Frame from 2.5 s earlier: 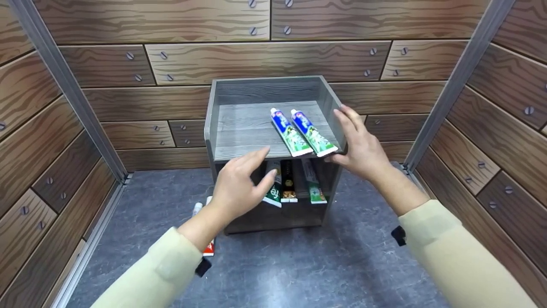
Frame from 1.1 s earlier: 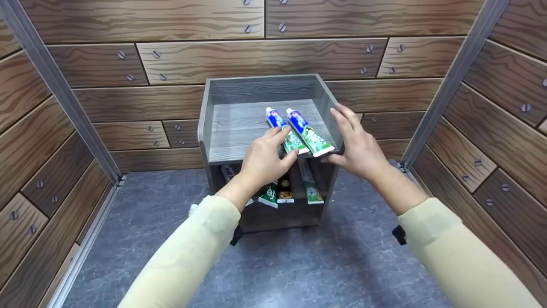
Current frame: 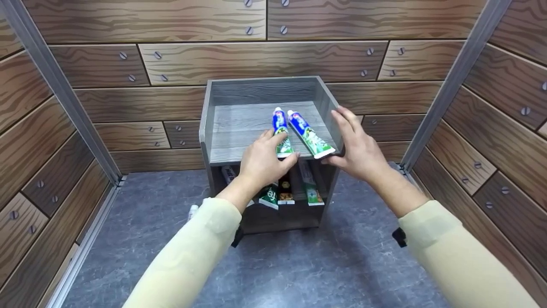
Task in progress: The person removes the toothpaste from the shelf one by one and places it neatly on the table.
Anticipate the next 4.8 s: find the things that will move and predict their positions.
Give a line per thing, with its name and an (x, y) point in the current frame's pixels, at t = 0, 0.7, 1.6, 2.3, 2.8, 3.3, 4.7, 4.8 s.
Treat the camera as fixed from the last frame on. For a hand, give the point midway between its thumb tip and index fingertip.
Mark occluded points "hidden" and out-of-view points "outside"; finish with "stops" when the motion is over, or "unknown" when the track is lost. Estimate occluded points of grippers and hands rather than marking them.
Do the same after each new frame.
blue and green toothpaste tube: (283, 133) (282, 132) (281, 133) (275, 141) (275, 144) (274, 145) (196, 128) (179, 131)
left hand: (300, 148) (299, 147) (299, 148) (293, 157) (290, 153) (283, 153) (205, 142) (189, 145)

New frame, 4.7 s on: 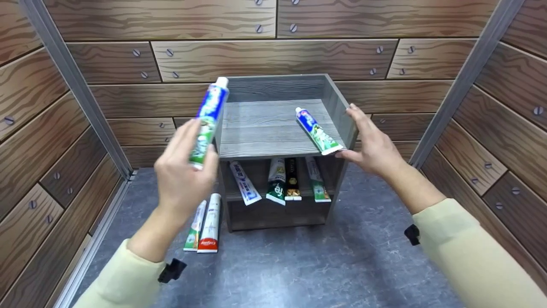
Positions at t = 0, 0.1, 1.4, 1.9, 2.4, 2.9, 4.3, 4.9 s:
blue and green toothpaste tube: (208, 122) (191, 125) (173, 199) (184, 209) (187, 213) (186, 216) (188, 210) (188, 210)
left hand: (216, 137) (200, 139) (180, 210) (188, 220) (192, 228) (194, 230) (224, 213) (271, 186)

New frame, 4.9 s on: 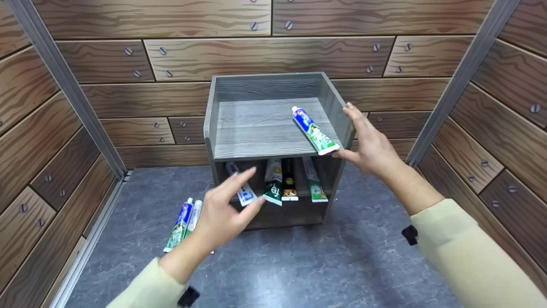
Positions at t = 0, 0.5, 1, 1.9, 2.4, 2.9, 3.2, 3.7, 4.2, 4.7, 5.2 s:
blue and green toothpaste tube: (314, 132) (314, 132) (314, 132) (314, 133) (310, 135) (304, 141) (299, 145) (293, 148) (280, 152) (266, 153) (248, 149)
left hand: (267, 187) (301, 148) (324, 142) (328, 151) (327, 152) (318, 158) (310, 161) (303, 164) (295, 163) (276, 161) (256, 162)

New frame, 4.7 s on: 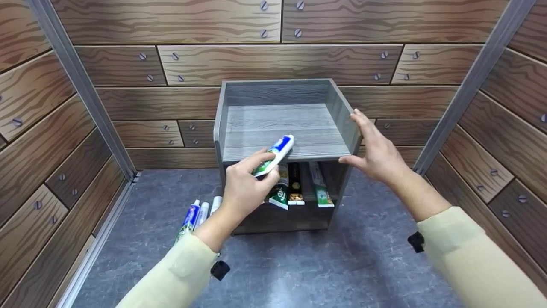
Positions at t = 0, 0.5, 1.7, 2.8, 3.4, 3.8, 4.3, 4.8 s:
blue and green toothpaste tube: (273, 157) (256, 152) (161, 145) (161, 200) (169, 217) (172, 220) stops
left hand: (284, 165) (264, 165) (172, 159) (173, 208) (181, 222) (184, 226) (180, 231) (181, 234)

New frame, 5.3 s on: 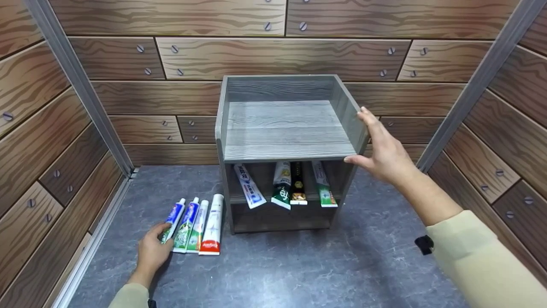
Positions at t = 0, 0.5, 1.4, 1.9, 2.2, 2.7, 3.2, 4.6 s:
left hand: (181, 233) (182, 233) (182, 233) (187, 220) (198, 216) (229, 221) (254, 218) (271, 201)

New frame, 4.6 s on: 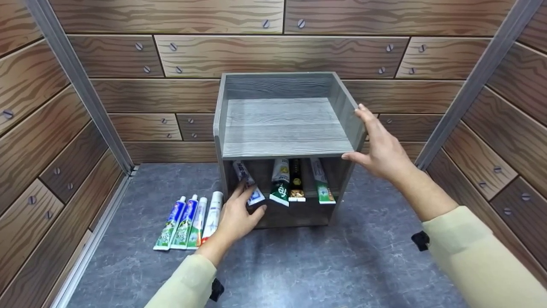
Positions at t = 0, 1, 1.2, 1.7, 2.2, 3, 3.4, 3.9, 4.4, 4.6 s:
white toothpaste tube with blue lettering: (247, 182) (246, 187) (245, 187) (246, 187) (247, 190) (247, 199) (242, 210) (224, 224) (212, 233) (204, 234)
left hand: (269, 198) (261, 199) (261, 196) (258, 195) (258, 198) (256, 206) (251, 217) (233, 231) (221, 240) (214, 240)

